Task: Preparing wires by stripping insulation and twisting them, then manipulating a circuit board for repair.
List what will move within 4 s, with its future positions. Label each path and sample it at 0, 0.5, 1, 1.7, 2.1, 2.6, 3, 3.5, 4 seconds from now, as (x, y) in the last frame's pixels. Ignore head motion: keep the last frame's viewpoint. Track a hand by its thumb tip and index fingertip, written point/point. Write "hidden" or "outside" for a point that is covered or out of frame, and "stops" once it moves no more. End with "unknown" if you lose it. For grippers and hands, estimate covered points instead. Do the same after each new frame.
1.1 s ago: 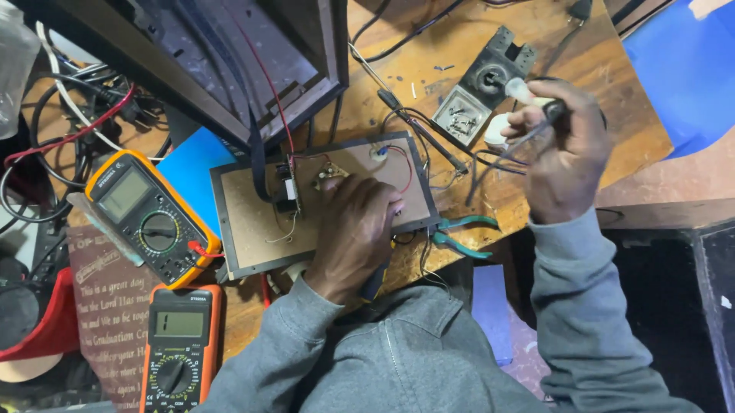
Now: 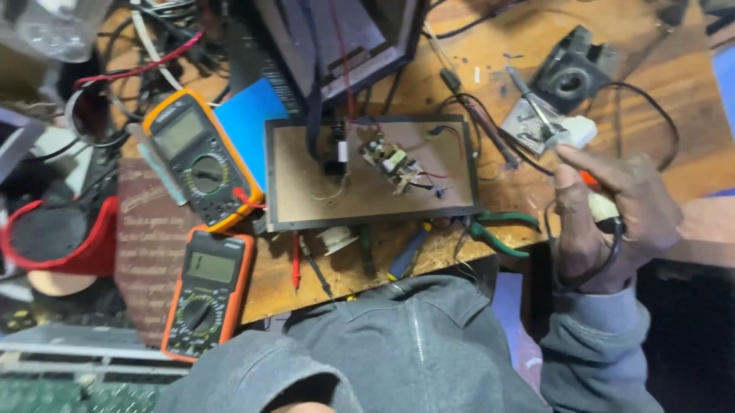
soldering iron with white handle: (567, 153) (650, 181) (562, 203) (449, 177) (528, 195) (551, 236) (539, 246) (504, 226) (549, 196)
brown sandpaper piece with teal backing: (160, 166) (160, 166) (160, 166) (160, 166) (75, 182) (376, 219) (382, 237) (352, 275) (188, 209)
right hand: (570, 163)/(569, 148) (624, 188)/(637, 158) (573, 199)/(581, 194) (417, 214)/(424, 192) (523, 225)/(511, 200) (569, 240)/(565, 224) (553, 263)/(542, 257) (528, 244)/(515, 237) (551, 193)/(559, 182)

